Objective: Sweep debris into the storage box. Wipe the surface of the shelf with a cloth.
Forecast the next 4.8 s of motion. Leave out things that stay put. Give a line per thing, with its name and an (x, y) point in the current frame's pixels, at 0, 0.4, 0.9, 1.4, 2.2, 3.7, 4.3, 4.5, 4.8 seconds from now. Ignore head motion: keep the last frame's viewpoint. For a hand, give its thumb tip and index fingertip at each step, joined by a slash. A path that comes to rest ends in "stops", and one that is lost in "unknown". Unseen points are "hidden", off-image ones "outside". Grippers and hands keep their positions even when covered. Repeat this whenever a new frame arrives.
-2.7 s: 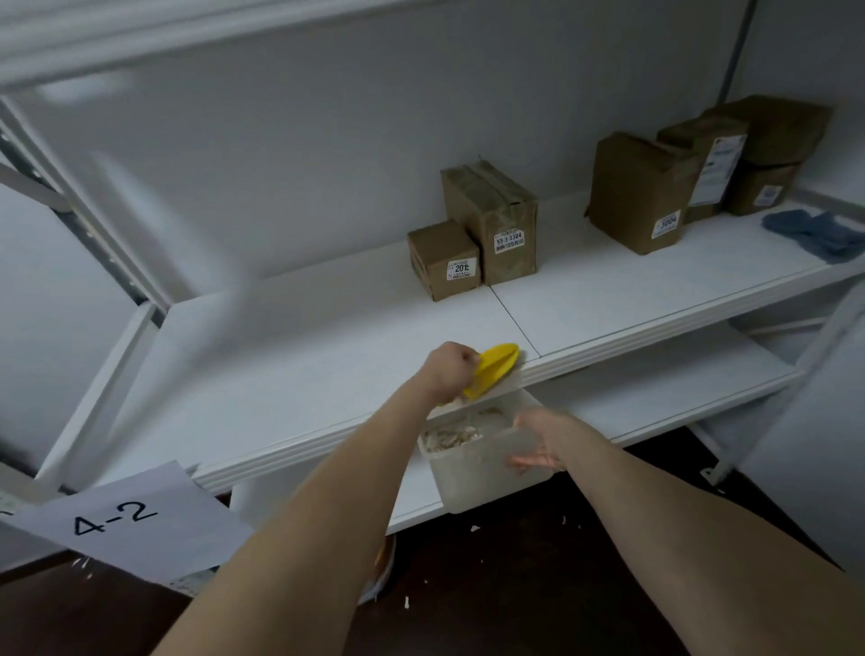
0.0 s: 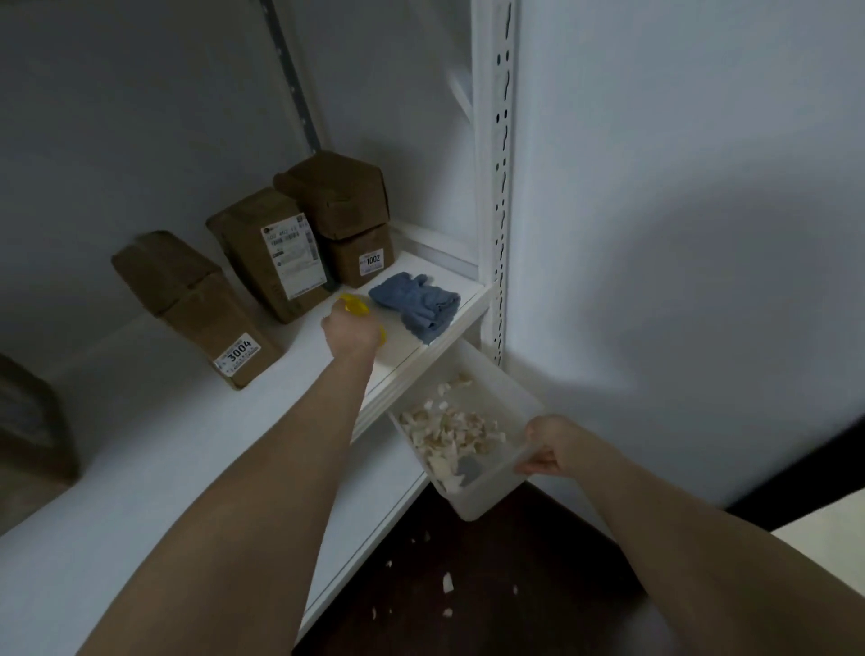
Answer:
yellow scrub brush: (358, 310) (373, 326) stops
translucent plastic storage box: (466, 427) (520, 432) (542, 480) (535, 519) (540, 532) (575, 498) hidden hidden hidden
left hand: (362, 315)/(352, 311) (491, 382)/(486, 374) (482, 458)/(467, 460) (494, 514)/(491, 513) (511, 531)/(500, 522) (500, 303)/(504, 296) (393, 273)/(386, 262) (392, 275)/(388, 261) (385, 270)/(376, 254)
right hand: (525, 441)/(525, 441) (576, 462)/(577, 466) (619, 504)/(615, 503) (586, 548)/(586, 557) (574, 550)/(579, 555) (514, 295)/(507, 293) (403, 302)/(404, 286) (407, 311)/(407, 299) (411, 305)/(408, 302)

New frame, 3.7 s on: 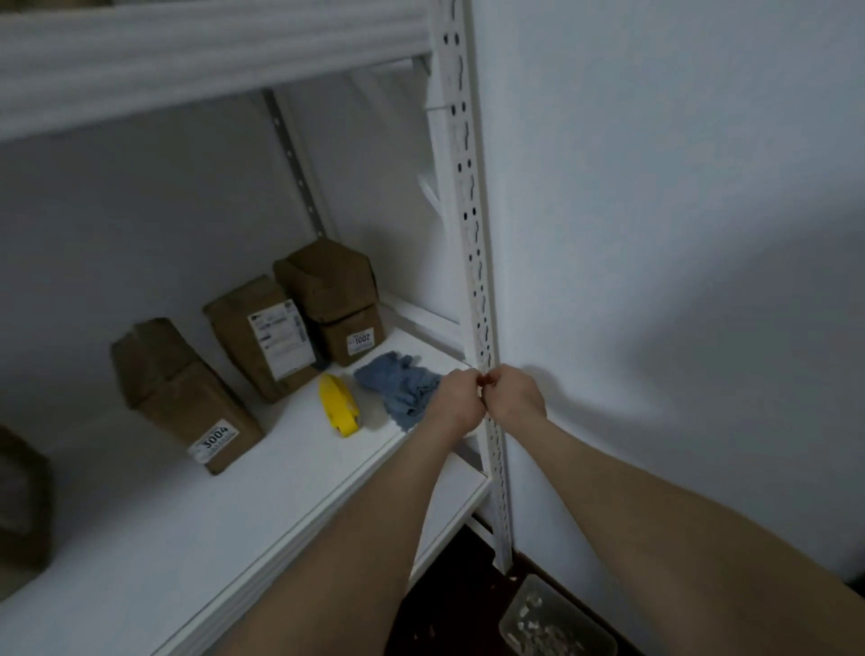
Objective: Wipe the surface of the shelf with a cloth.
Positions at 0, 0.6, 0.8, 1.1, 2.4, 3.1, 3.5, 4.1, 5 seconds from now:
yellow scrub brush: (339, 404) (339, 404) (339, 404) (339, 404) (345, 353) (404, 338) (396, 334) (395, 343) (395, 343)
blue cloth: (399, 384) (391, 392) (400, 385) (400, 369) (379, 404) (395, 397) (395, 397) (385, 401) (319, 372)
left hand: (475, 391)/(481, 381) (368, 358)/(365, 346) (370, 359)/(368, 343) (364, 353)/(358, 336) (340, 327)/(336, 332) (398, 342)/(411, 338) (376, 359)/(379, 346) (356, 400)/(348, 388) (319, 399)/(320, 377)
right hand: (490, 382)/(485, 378) (380, 387)/(384, 369) (385, 394)/(389, 380) (393, 386)/(392, 381) (374, 378)/(384, 383) (403, 331)/(402, 345) (395, 332)/(413, 337) (367, 356)/(370, 356) (334, 392)/(341, 388)

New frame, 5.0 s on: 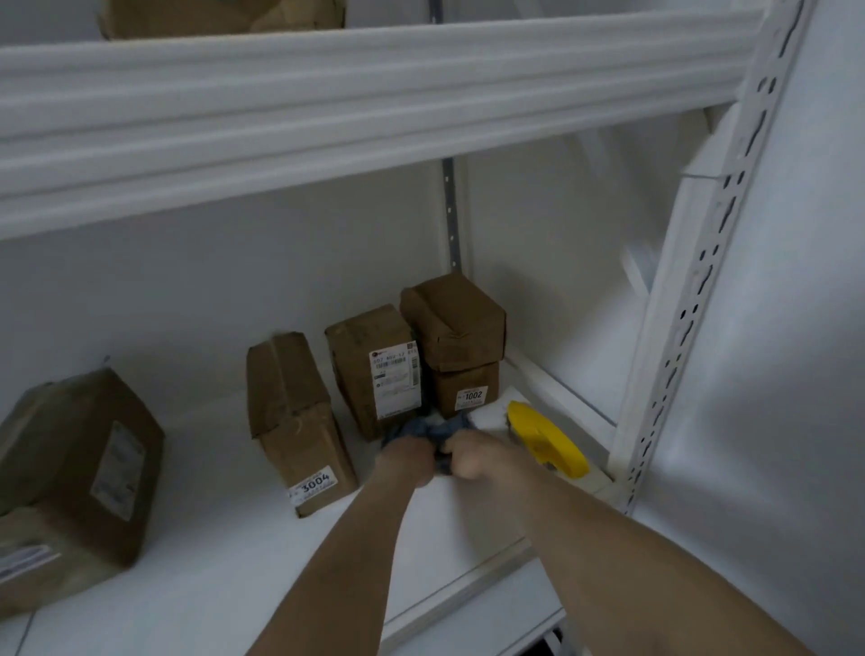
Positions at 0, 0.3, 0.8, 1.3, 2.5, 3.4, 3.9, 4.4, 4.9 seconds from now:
blue cloth: (432, 436) (428, 537) (416, 498) (429, 492) (432, 501) (304, 465) (293, 412) (290, 405) (274, 533)
narrow cardboard box labeled 3004: (299, 422) (299, 422) (299, 422) (295, 422) (149, 452) stops
cardboard box with large shipping label: (377, 371) (377, 371) (377, 371) (377, 371) (377, 371) (377, 371) (377, 371) (362, 359) (364, 355)
left hand: (424, 466)/(429, 436) (399, 533)/(396, 523) (421, 522)/(420, 498) (289, 498)/(268, 497) (368, 502)/(369, 487) (305, 502)/(314, 469) (296, 430)/(290, 432) (287, 416)/(285, 415) (263, 529)/(264, 521)
right hand: (443, 465)/(449, 456) (438, 536)/(428, 515) (440, 484)/(443, 473) (311, 492)/(325, 449) (385, 468)/(389, 453) (331, 481)/(326, 455) (304, 430)/(303, 411) (307, 414)/(304, 397) (281, 529)/(284, 514)

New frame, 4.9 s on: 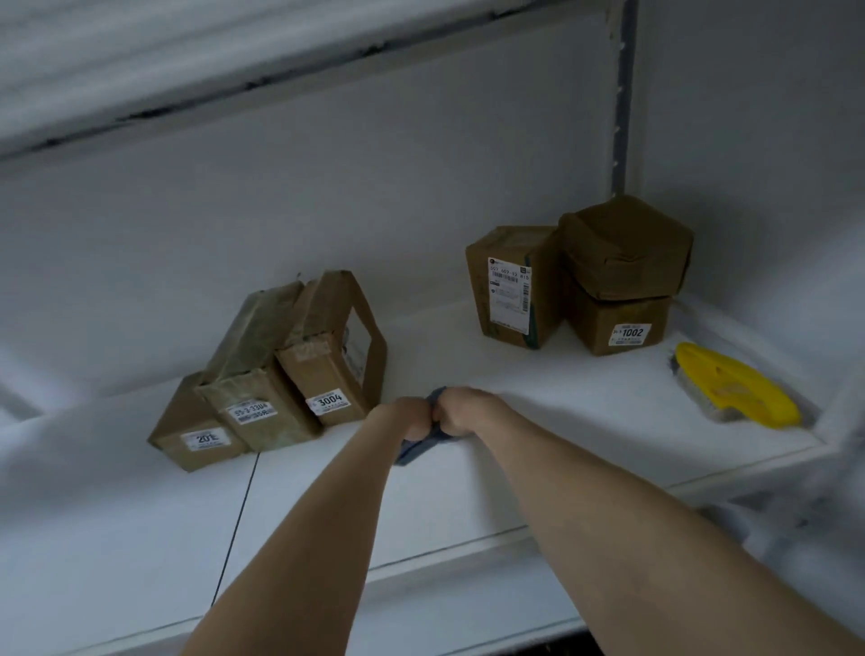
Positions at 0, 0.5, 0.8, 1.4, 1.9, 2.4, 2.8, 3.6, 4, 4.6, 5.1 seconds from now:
blue cloth: (428, 430) (544, 425) (558, 359) (569, 374) (495, 422) (489, 497) (598, 478) (421, 389) (371, 453) (500, 486) (394, 444)
left hand: (421, 424)/(419, 420) (549, 429)/(541, 424) (567, 390)/(557, 366) (579, 407)/(571, 397) (492, 460)/(491, 442) (480, 484)/(468, 485) (603, 497)/(592, 473) (417, 418)/(422, 414) (362, 448)/(355, 448) (483, 513)/(475, 518) (386, 485)/(384, 474)
right hand: (436, 427)/(436, 418) (570, 408)/(570, 402) (568, 381)/(571, 355) (597, 398)/(595, 378) (518, 447)/(519, 420) (493, 507)/(498, 475) (618, 505)/(621, 474) (431, 412)/(436, 406) (371, 470)/(378, 460) (511, 517)/(510, 493) (401, 474)/(409, 441)

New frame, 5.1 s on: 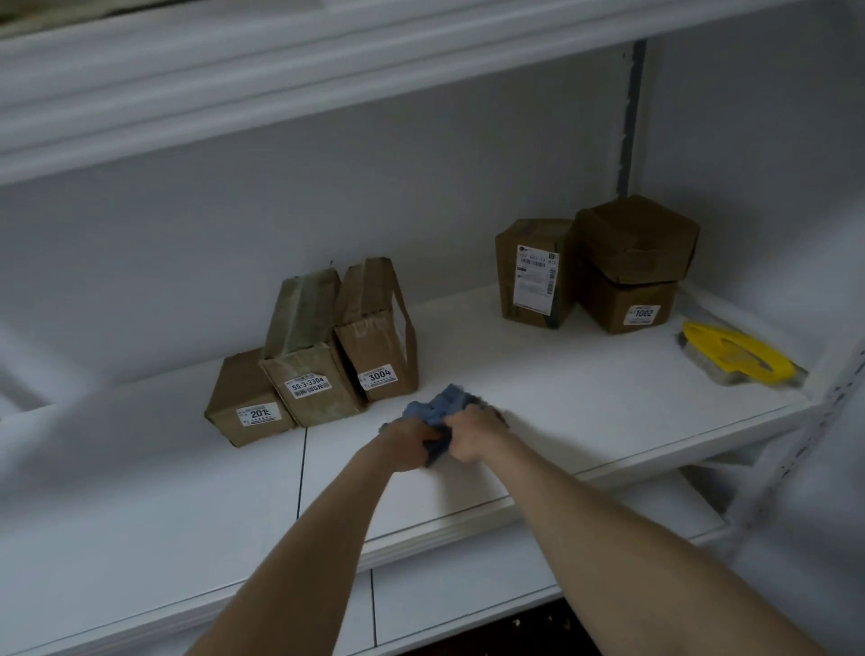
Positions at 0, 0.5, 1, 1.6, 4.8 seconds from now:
blue cloth: (443, 413) (461, 439) (480, 442) (480, 442) (410, 381)
narrow cardboard box labeled 3004: (376, 329) (376, 329) (376, 329) (414, 318) (521, 310)
left hand: (443, 446)/(436, 438) (451, 442)/(444, 429) (399, 316)/(406, 332) (392, 290)/(386, 300) (402, 396)/(401, 395)
right hand: (452, 438)/(452, 411) (470, 444)/(475, 424) (434, 347)/(451, 356) (411, 294)/(410, 306) (420, 400)/(422, 394)

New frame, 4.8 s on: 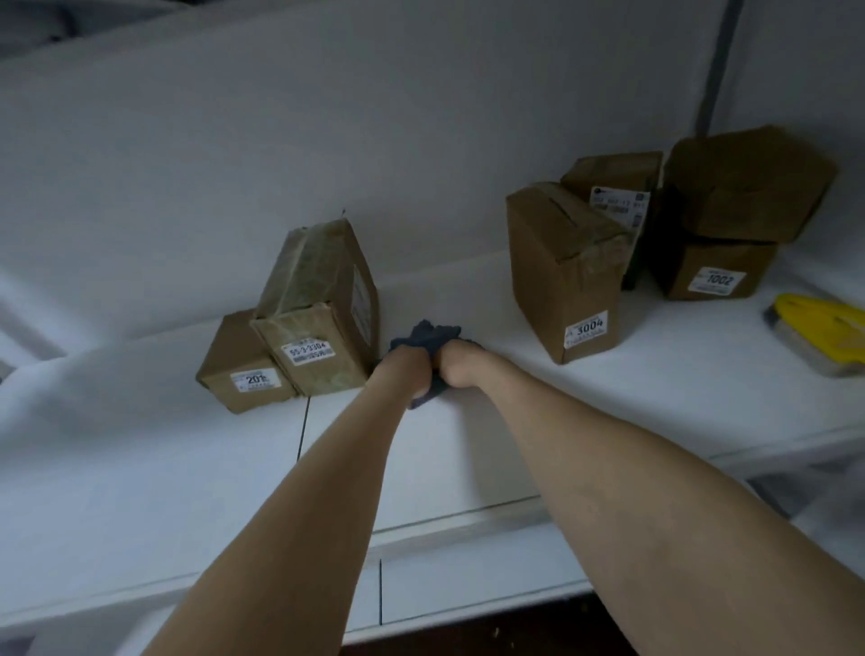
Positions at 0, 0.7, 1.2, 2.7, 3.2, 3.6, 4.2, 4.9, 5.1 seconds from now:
blue cloth: (427, 352) (309, 437) (397, 461) (470, 423) (372, 459) stops
large taped cardboard box: (319, 307) (319, 307) (319, 307) (319, 307) (319, 307) (316, 311) (392, 286) (431, 301) (441, 300)
left hand: (416, 369)/(416, 367) (280, 478)/(300, 435) (374, 510)/(385, 455) (446, 498)/(448, 487) (358, 472)/(350, 446) (233, 333)/(232, 344) (362, 283)/(364, 284) (387, 312)/(366, 317) (294, 318)/(285, 337)
right hand: (437, 374)/(441, 367) (304, 463)/(332, 420) (386, 495)/(410, 445) (482, 454)/(504, 440) (362, 462)/(367, 422) (332, 286)/(353, 320) (419, 251)/(424, 272) (444, 275)/(461, 243) (340, 301)/(354, 282)

